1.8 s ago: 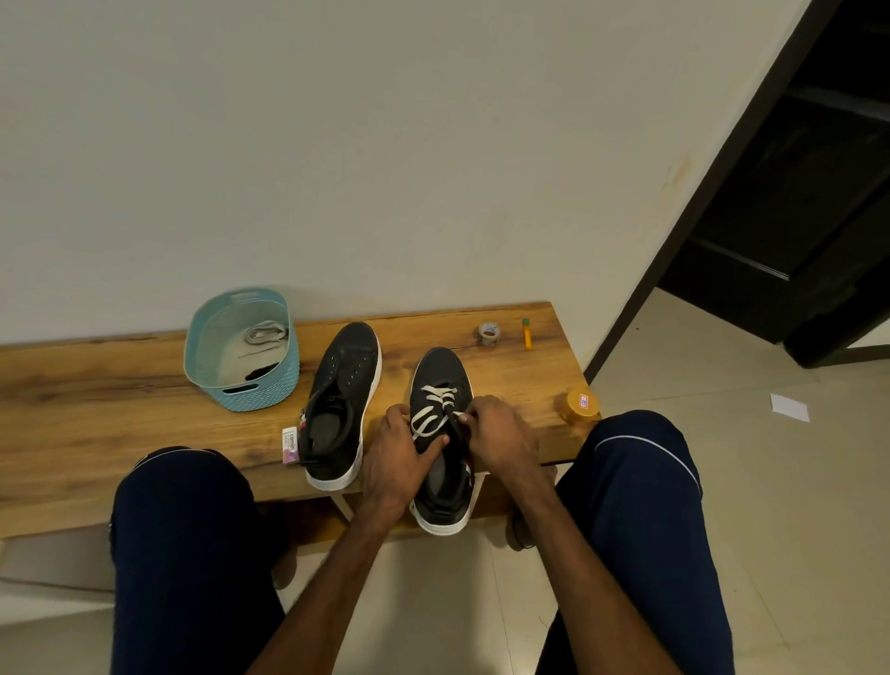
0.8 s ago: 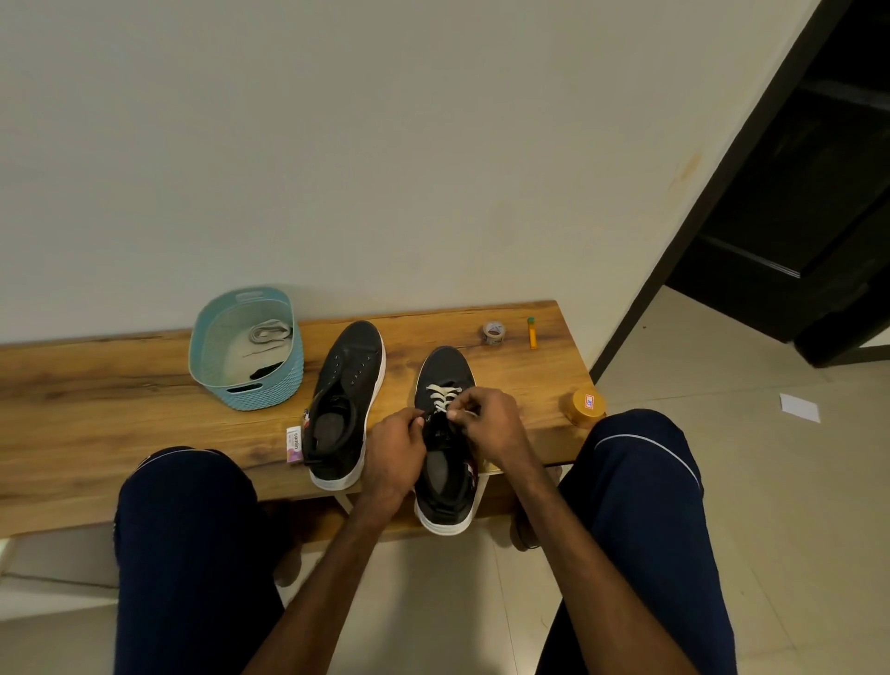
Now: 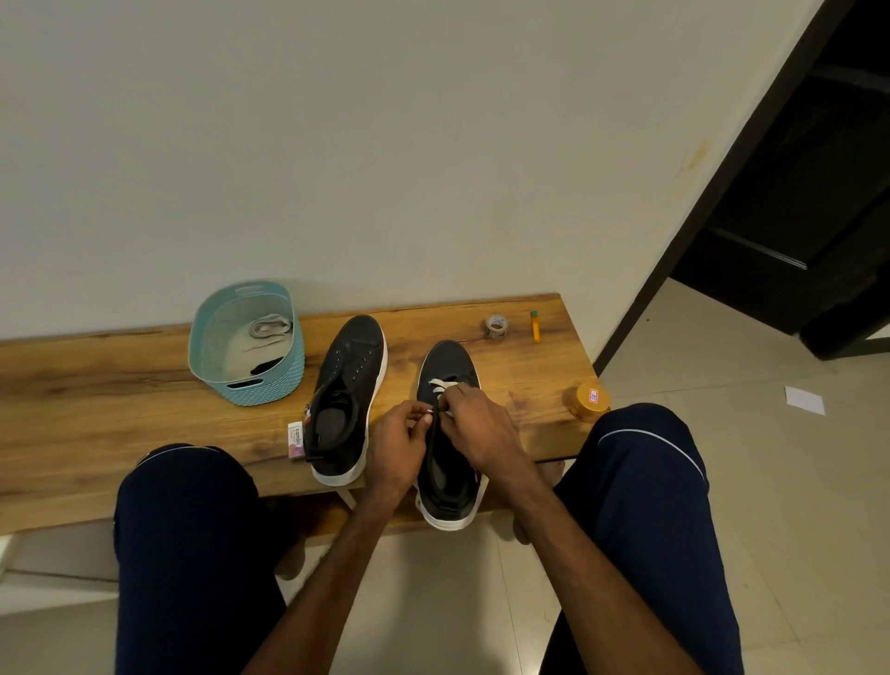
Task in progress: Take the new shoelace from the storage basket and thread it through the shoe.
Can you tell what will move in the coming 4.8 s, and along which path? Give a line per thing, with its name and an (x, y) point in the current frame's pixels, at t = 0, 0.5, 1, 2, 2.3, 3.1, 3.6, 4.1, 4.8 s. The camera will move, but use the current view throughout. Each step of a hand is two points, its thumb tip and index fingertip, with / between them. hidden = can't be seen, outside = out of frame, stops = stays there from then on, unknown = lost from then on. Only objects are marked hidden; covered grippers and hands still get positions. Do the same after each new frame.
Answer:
left hand: (424, 414)/(429, 408) (344, 359)/(356, 359) (350, 491)/(345, 479) (416, 424)/(411, 423) (416, 417)/(424, 433) (359, 378)/(368, 368) (407, 393)/(413, 389) (432, 414)/(440, 416) (454, 418)/(450, 411)
right hand: (443, 409)/(444, 403) (433, 432)/(454, 390) (442, 439)/(473, 389) (442, 433)/(460, 410) (440, 431)/(467, 408) (455, 415)/(449, 418) (452, 411)/(448, 407) (445, 411)/(452, 403) (473, 416)/(466, 416)

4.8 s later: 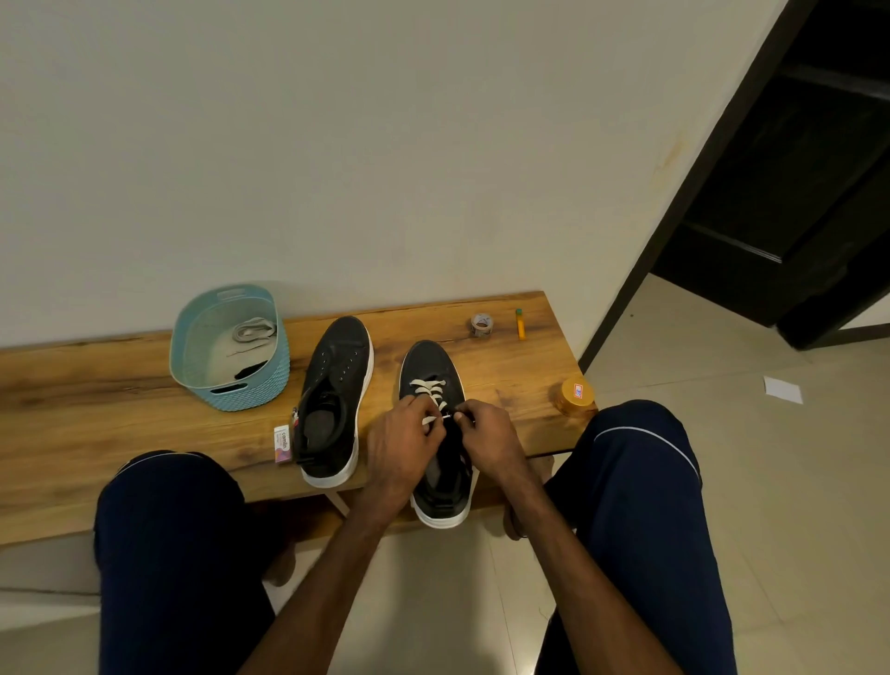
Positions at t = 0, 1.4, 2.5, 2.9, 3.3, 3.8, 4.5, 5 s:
white shoelace: (430, 397) (434, 401) (429, 401) (428, 399) (426, 402) (434, 412) (441, 413) (441, 410)
left hand: (441, 416)/(436, 409) (441, 421)/(418, 392) (428, 418)/(414, 424) (415, 412)/(409, 421) (401, 386)/(423, 371) (395, 358)/(429, 315) (438, 301)/(421, 287) (431, 300)/(431, 285)
right hand: (459, 414)/(453, 414) (503, 366)/(493, 367) (451, 417)/(453, 419) (463, 406)/(465, 411) (456, 389)/(436, 385) (448, 323)/(439, 346) (444, 305)/(447, 303) (445, 290)/(441, 284)

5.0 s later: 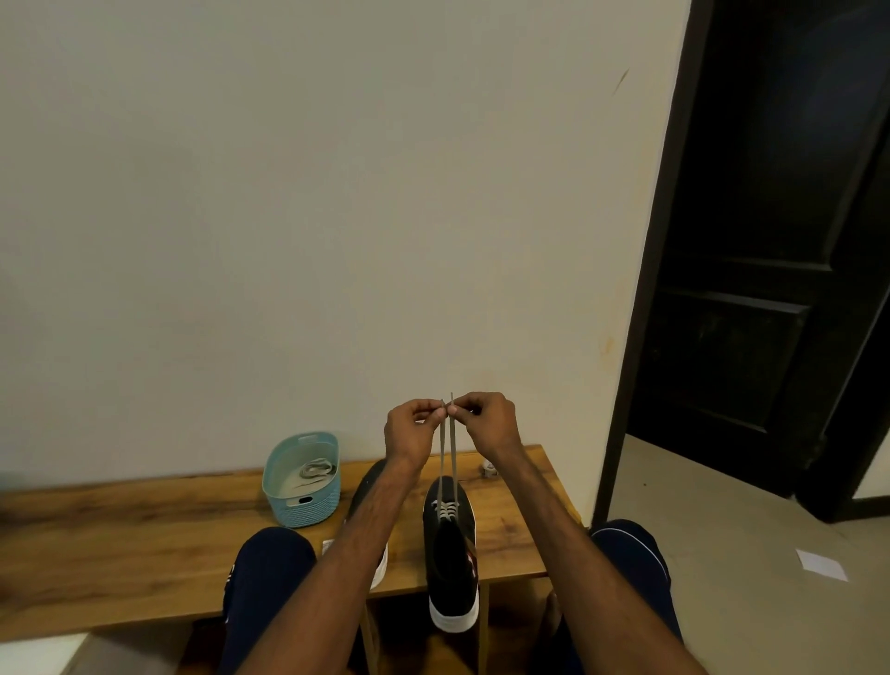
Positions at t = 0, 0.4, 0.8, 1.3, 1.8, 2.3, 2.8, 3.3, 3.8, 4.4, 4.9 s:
white shoelace: (448, 482) (448, 483) (447, 483) (446, 479) (445, 485) (442, 488) (446, 484) (444, 478) (444, 474) (444, 510) (443, 513)
left hand: (443, 412)/(443, 405) (447, 416)/(446, 409) (446, 414)/(438, 408) (446, 412)/(441, 407) (451, 424)/(443, 424) (440, 426)/(434, 426) (436, 418)/(435, 420) (428, 414)/(437, 418) (360, 451)/(365, 451) (428, 520)/(425, 513) (422, 522)/(419, 529)
right hand: (450, 406)/(449, 405) (453, 409)/(451, 404) (451, 410)/(452, 407) (448, 408)/(444, 409) (453, 408)/(449, 407) (441, 429)/(445, 432) (440, 420)/(439, 419) (458, 411)/(448, 406) (519, 431)/(510, 427) (460, 519)/(463, 519) (465, 527)/(468, 529)

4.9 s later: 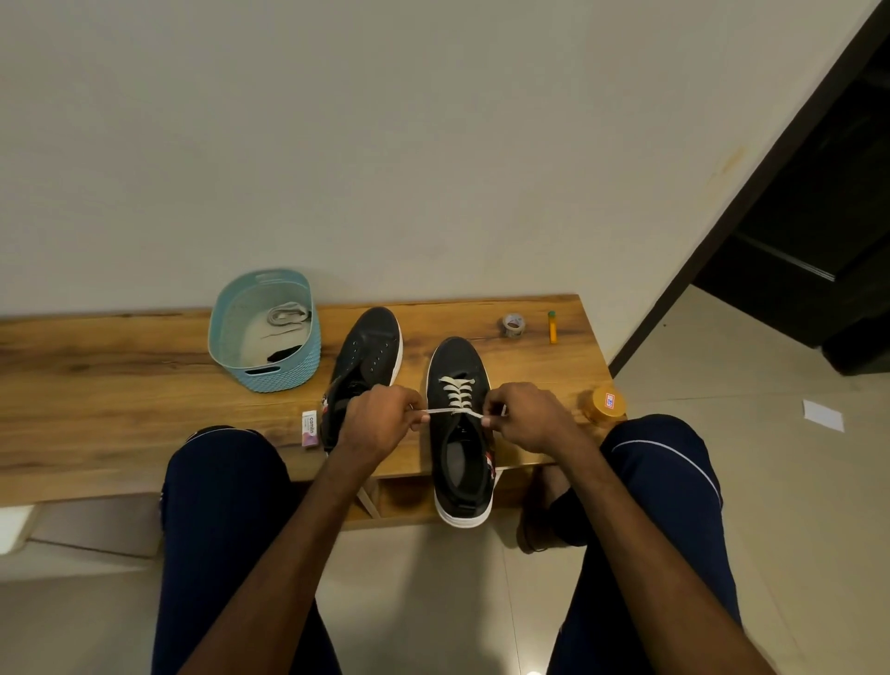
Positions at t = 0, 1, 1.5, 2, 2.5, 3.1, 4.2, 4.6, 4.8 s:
left hand: (428, 412)/(423, 418) (458, 388)/(452, 376) (459, 393)/(451, 365) (460, 395)/(452, 393) (456, 390)/(460, 392) (452, 388)/(455, 397) (418, 393)/(413, 391) (454, 407)/(457, 392) (461, 412)/(449, 410)
right hand: (484, 421)/(488, 423) (472, 386)/(469, 374) (459, 395)/(456, 388) (465, 385)/(463, 388) (464, 398)/(462, 395) (472, 401)/(461, 384) (518, 426)/(520, 416) (476, 424)/(477, 419) (471, 427)/(476, 429)

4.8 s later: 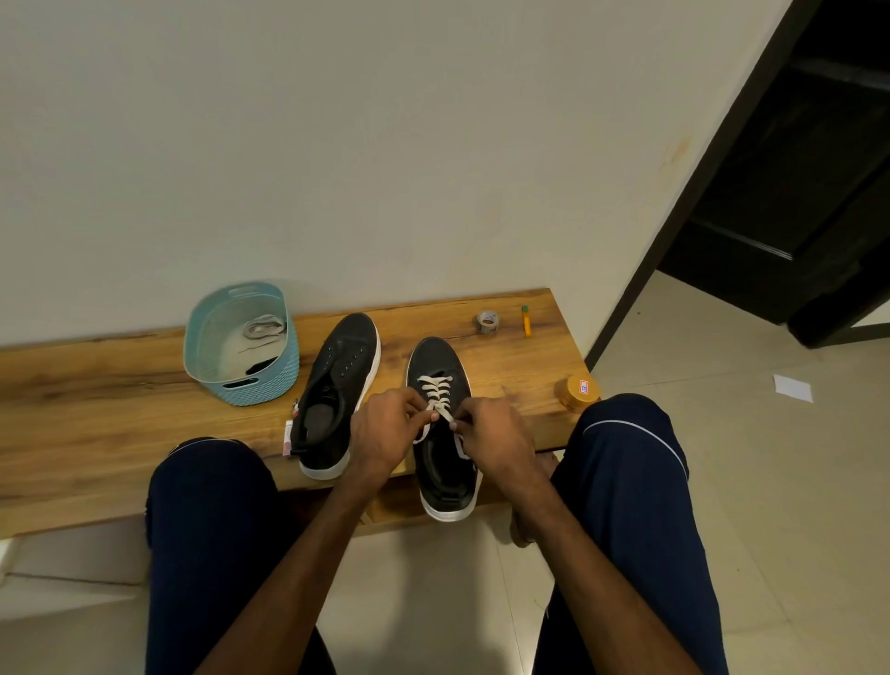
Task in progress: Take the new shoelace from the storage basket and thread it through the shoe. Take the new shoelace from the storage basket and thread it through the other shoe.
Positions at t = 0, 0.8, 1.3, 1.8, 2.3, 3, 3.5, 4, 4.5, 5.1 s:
black sneaker with white sole: (442, 427) (441, 427) (442, 427) (441, 427) (442, 427) (443, 426) (439, 398) (436, 375) (444, 366) (444, 366)
white shoelace: (437, 399) (437, 401) (436, 403) (437, 404) (439, 398) (438, 401) (437, 352) stops
left hand: (438, 409)/(427, 408) (439, 426)/(418, 414) (426, 431)/(428, 421) (445, 451)/(439, 450) (427, 423)/(428, 393) (448, 436)/(429, 429) (433, 415)/(425, 390) (345, 368)/(356, 351) (293, 425)/(306, 395) (309, 436)/(313, 414)
right hand: (449, 422)/(455, 424) (453, 447)/(470, 418) (452, 451)/(479, 425) (446, 449)/(476, 424) (447, 451)/(476, 425) (450, 450)/(474, 427) (455, 412)/(472, 404) (443, 373)/(458, 354) (330, 452)/(331, 426) (342, 469)/(346, 445)

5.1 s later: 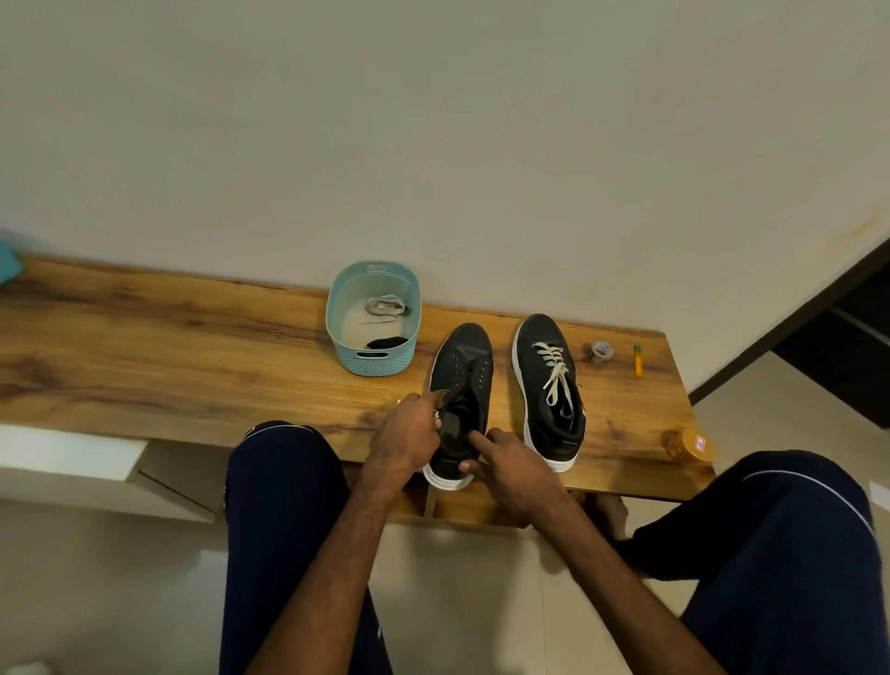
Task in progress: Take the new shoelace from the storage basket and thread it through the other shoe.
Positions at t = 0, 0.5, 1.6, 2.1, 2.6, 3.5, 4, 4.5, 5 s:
black sneaker with white sole and tag: (458, 402) (450, 406) (437, 392) (457, 402) (469, 414) stops
white shoelace: (385, 306) (385, 306) (370, 296) (516, 345) (531, 413) (534, 393) (544, 430) (536, 433) (529, 440)
left hand: (436, 423)/(440, 402) (387, 353)/(394, 331) (366, 323)/(367, 295) (466, 397)/(440, 376) (453, 406)/(441, 390) (488, 351)/(491, 347) (506, 353)/(510, 345) (489, 335)/(492, 329) (470, 372)/(481, 371)
right hand: (462, 462)/(464, 440) (447, 368)/(451, 363) (379, 298)/(382, 297) (505, 357)/(507, 363) (531, 417)/(534, 419) (539, 383)/(541, 373) (521, 364)/(508, 354) (513, 342)/(510, 348) (505, 375)/(502, 376)

